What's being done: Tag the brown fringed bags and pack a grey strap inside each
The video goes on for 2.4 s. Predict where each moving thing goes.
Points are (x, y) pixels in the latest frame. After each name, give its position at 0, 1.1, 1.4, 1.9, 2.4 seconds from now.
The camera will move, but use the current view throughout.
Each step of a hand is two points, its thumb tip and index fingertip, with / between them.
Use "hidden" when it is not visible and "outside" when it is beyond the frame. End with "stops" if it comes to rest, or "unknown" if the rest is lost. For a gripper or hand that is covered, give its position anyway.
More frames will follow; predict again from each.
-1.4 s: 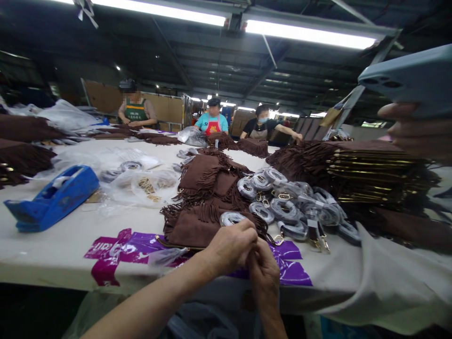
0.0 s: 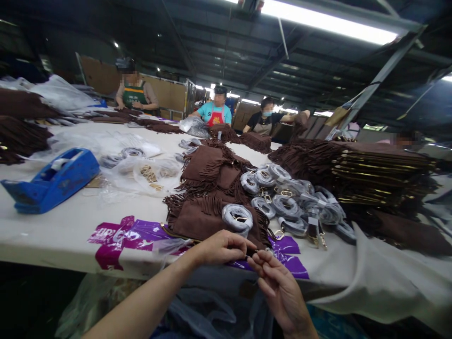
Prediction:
right hand: (263, 266)/(258, 254) (259, 262)/(259, 257) (255, 261)/(254, 259) (248, 262)/(244, 264) (248, 261)/(243, 264)

